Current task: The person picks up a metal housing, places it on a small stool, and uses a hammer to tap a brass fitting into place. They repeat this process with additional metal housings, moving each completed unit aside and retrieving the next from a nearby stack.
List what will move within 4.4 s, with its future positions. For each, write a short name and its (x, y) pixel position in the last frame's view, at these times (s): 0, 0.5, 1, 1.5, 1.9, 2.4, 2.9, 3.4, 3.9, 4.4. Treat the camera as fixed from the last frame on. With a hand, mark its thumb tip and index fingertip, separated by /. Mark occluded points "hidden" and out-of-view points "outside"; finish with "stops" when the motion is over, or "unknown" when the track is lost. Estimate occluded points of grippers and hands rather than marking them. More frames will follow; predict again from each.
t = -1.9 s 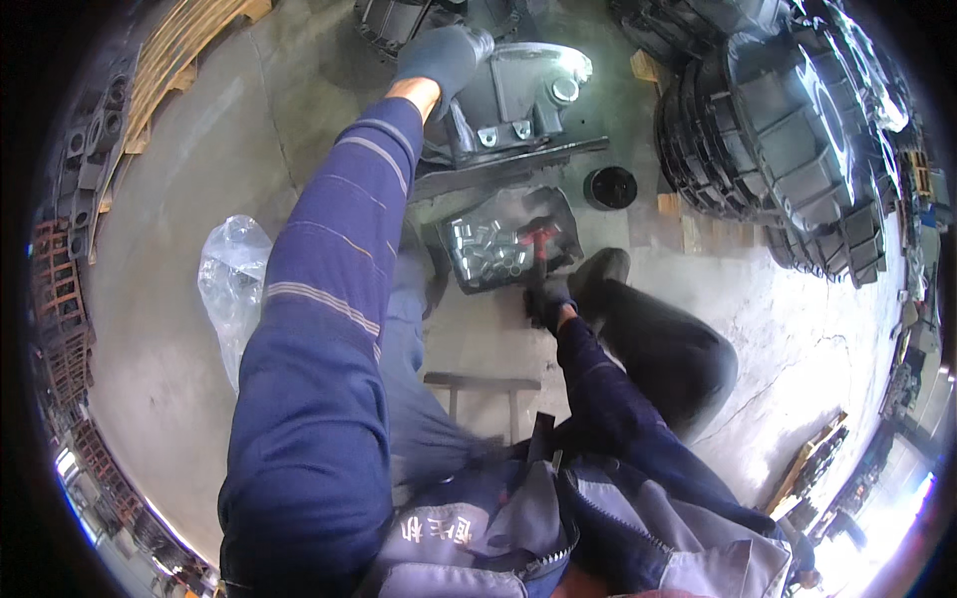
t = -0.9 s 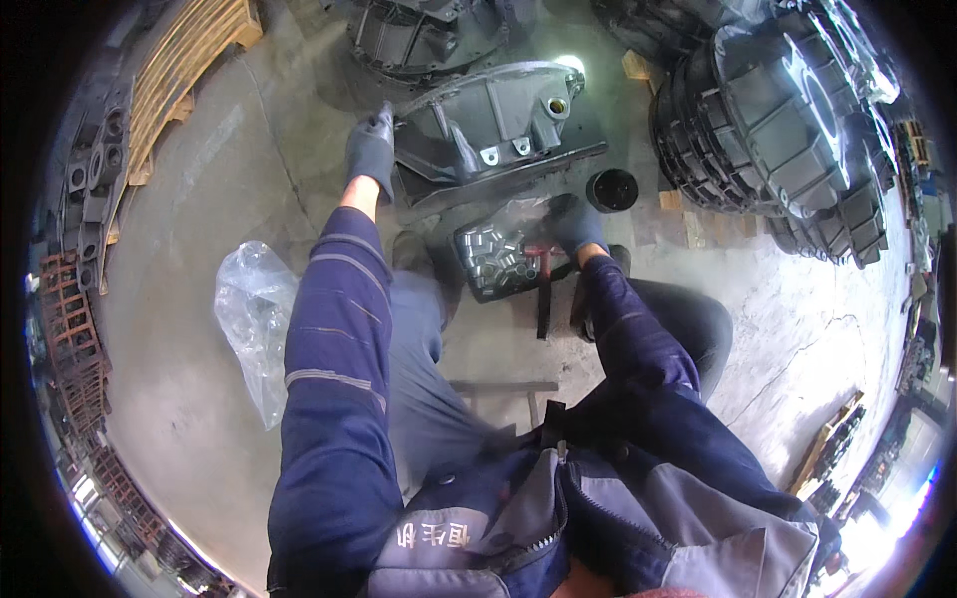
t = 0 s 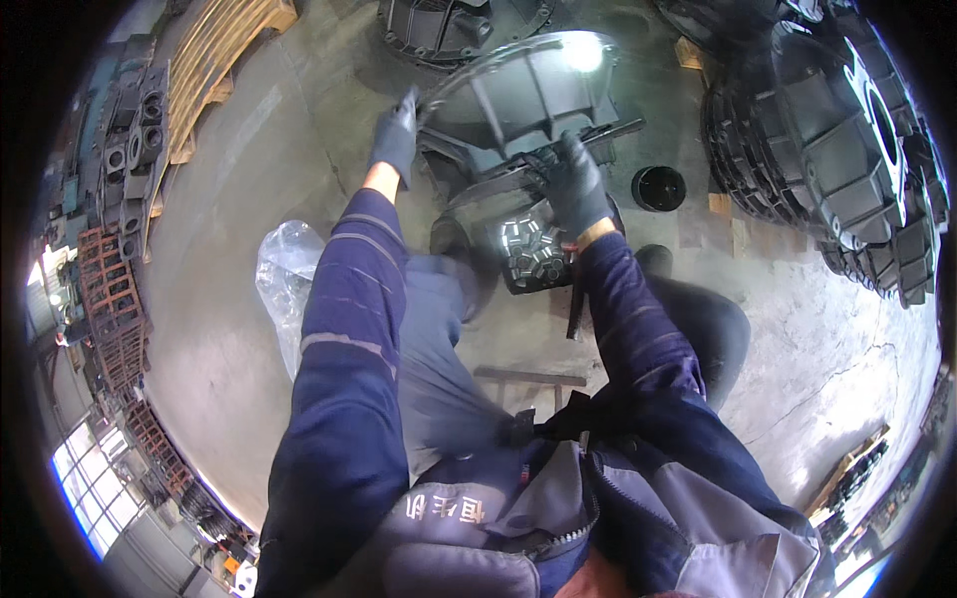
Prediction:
bell-shaped metal housing: (516, 105) (534, 96) (529, 104) (506, 133) (512, 134) (512, 95) (471, 106) stops
brass-lined bushing: hidden hidden hidden hidden hidden hidden (591, 172) (564, 142) (557, 137) (550, 143)
left hand: (414, 82)/(418, 103) (503, 19)/(489, 30) (452, 44)/(442, 59) (432, 37)/(424, 54) (439, 36)/(428, 55) (447, 54)/(436, 71) (566, 158)/(579, 134) (541, 137)/(564, 131) (513, 145)/(525, 124) (526, 138)/(539, 118)
right hand: (565, 137)/(543, 139) (606, 117)/(576, 111) (604, 119)/(567, 116) (573, 216)/(581, 213) (562, 234)/(570, 233) (562, 231)/(568, 229) (584, 193)/(597, 165) (562, 169)/(572, 118) (555, 165)/(557, 123) (555, 168)/(561, 127)

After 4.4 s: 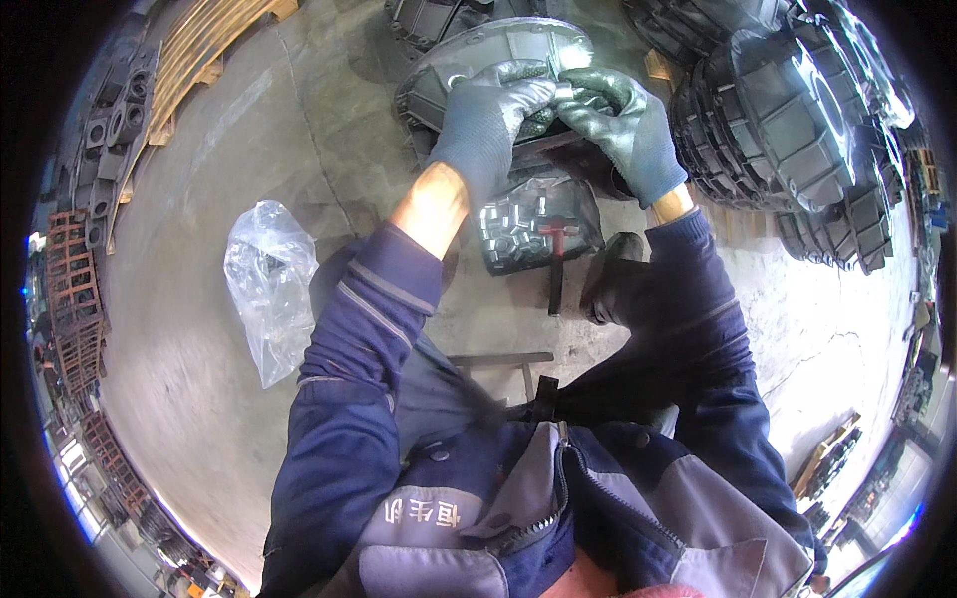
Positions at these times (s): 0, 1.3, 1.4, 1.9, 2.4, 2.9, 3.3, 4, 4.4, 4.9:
bell-shaped metal housing: (493, 67) (470, 122) (469, 122) (473, 123) (513, 78) (497, 84) (497, 90) (496, 92) (509, 76) (510, 78)
brass-lined bushing: (562, 93) (626, 181) (624, 181) (626, 183) (638, 107) (479, 65) (474, 68) (465, 74) stops
left hand: (546, 83)/(554, 74) (360, 46)/(361, 42) (358, 46)/(360, 43) (359, 44)/(361, 45) (436, 40)/(428, 56) (443, 35)/(443, 54) (448, 33)/(443, 56) (450, 35)/(446, 56) (449, 40)/(444, 56) (437, 40)/(429, 54)
right hand: (566, 112)/(570, 83) (627, 182)/(634, 179) (626, 182)/(632, 178) (627, 181)/(631, 178) (639, 114)/(643, 99) (476, 74)/(487, 56) (474, 82)/(493, 60) (472, 77)/(482, 60) (497, 102)/(513, 79) (546, 283)/(546, 290)

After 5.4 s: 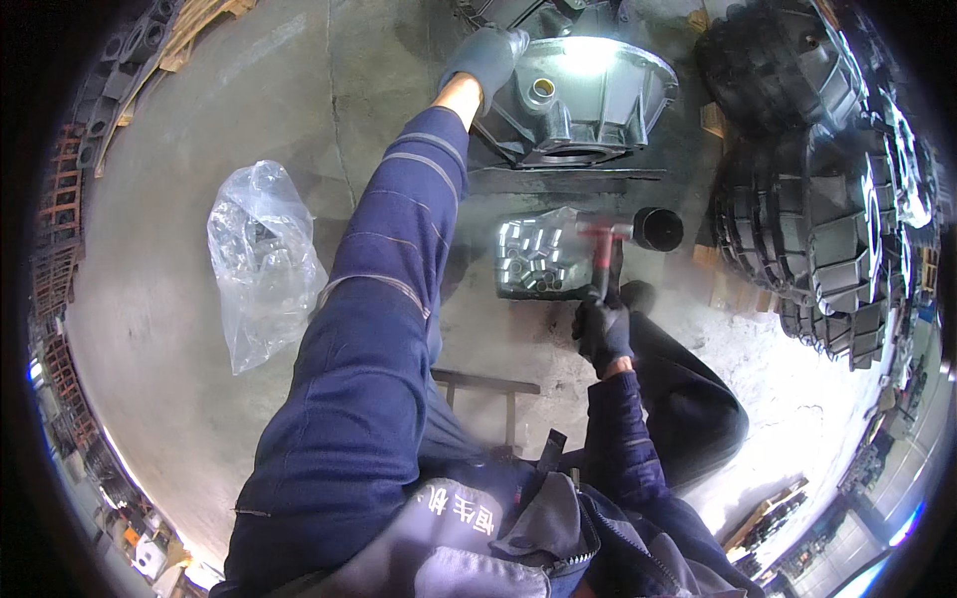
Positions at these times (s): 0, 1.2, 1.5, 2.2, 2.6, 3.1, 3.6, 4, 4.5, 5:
red-handled hammer: (601, 262) (616, 125) (562, 264) (511, 291) (511, 291) (511, 291) (511, 291) (521, 288) (846, 113) (799, 23)
bell-shaped metal housing: (583, 99) (580, 103) (562, 138) (568, 107) (588, 99) (580, 103) (574, 139) (579, 99) (587, 101) (588, 99)
steel driver punch: hidden hidden hidden hidden (607, 212) (548, 86) stops
left hand: (524, 35)/(511, 43) (521, 31)/(509, 42) (510, 29)/(498, 40) (499, 37)/(481, 38) (519, 36)/(504, 46) (530, 34)/(515, 45) (527, 22)/(509, 37) (522, 32)/(504, 47) (526, 33)/(512, 45) (532, 34)/(517, 45)
right hand: (587, 288)/(583, 293) (614, 198)/(629, 187) (549, 302)/(545, 305) (538, 244)/(549, 249) (611, 209)/(598, 217) (568, 79)/(574, 74) (531, 271)/(542, 270) (503, 300)/(499, 305) (758, 196)/(759, 178) (758, 127)/(766, 122)

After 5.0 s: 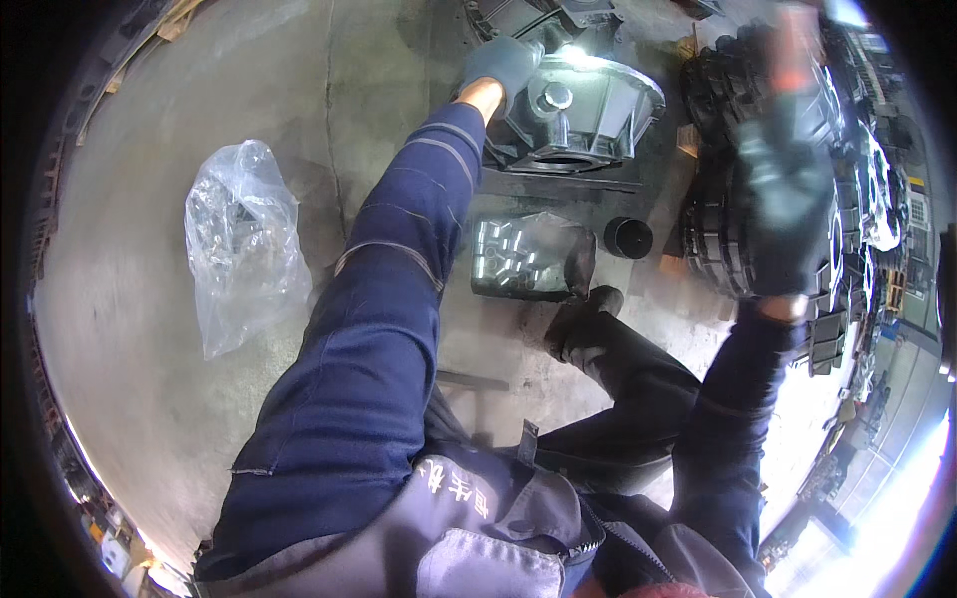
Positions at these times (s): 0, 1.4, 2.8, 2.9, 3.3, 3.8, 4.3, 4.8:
red-handled hammer: (790, 75) (621, 127) (897, 151) (636, 140) (891, 137) (868, 96) (809, 49) (717, 88)
right hand: (739, 151)/(746, 147) (634, 187)/(656, 188) (790, 137)/(783, 139) (720, 175)/(729, 171) (794, 123)/(791, 115) (792, 109)/(796, 118) (770, 119)/(776, 143) (708, 155)/(732, 153)

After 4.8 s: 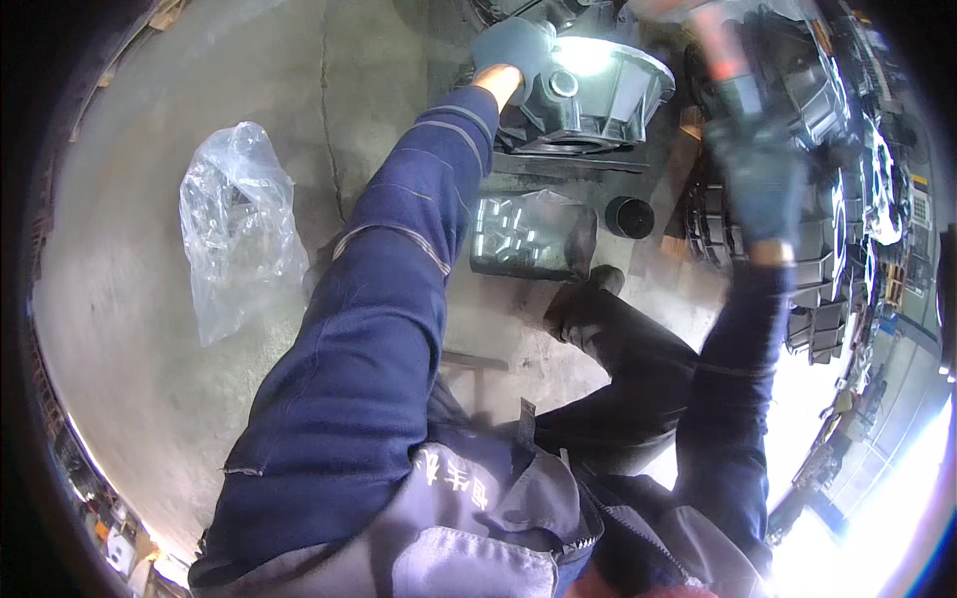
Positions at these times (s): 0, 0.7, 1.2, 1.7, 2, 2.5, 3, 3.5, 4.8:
red-handled hammer: (725, 67) (561, 242) (554, 251) (522, 258) (522, 258) (522, 258) (522, 258) hidden hidden
bell-shaped metal housing: (586, 96) (581, 99) (573, 102) (573, 102) (573, 102) (583, 99) (567, 149) (558, 178) (763, 346)
left hand: (545, 26)/(529, 35) (548, 22)/(523, 32) (494, 11)/(482, 22) (502, 27)/(482, 29) (486, 24)/(470, 29) (541, 13)/(513, 17) (559, 61)/(540, 67) (579, 81)/(563, 77) (884, 322)/(856, 314)
right hand: (714, 135)/(739, 134) (539, 276)/(540, 289) (555, 247)/(575, 237) (548, 82)/(567, 70) (598, 148)/(617, 138) (577, 213)/(584, 207) (559, 188)/(568, 180) (599, 212)/(571, 190) (767, 392)/(746, 362)

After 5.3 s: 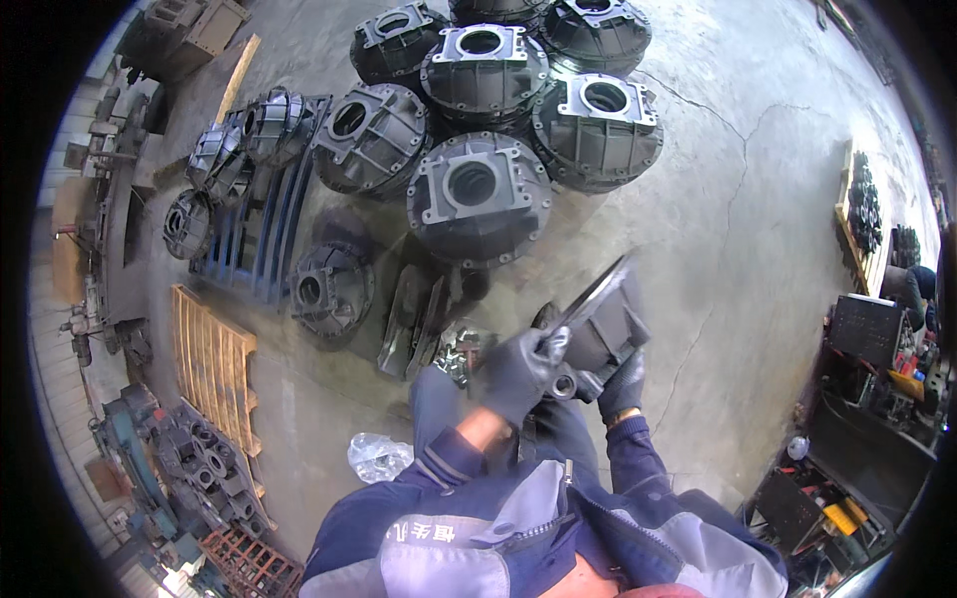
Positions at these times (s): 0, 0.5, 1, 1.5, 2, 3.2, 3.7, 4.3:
bell-shaped metal housing: (595, 332) (670, 331) (697, 190) (789, 158) (815, 89) outside outside outside
left hand: (567, 341)/(550, 344) (663, 321)/(654, 319) (697, 156)/(679, 161) (797, 99)/(792, 112) (813, 44)/(810, 42) outside outside outside
right hand: (635, 346)/(617, 330) (711, 365)/(692, 345) (743, 218)/(718, 208) (822, 171)/(807, 158) (834, 87)/(821, 84) outside outside outside

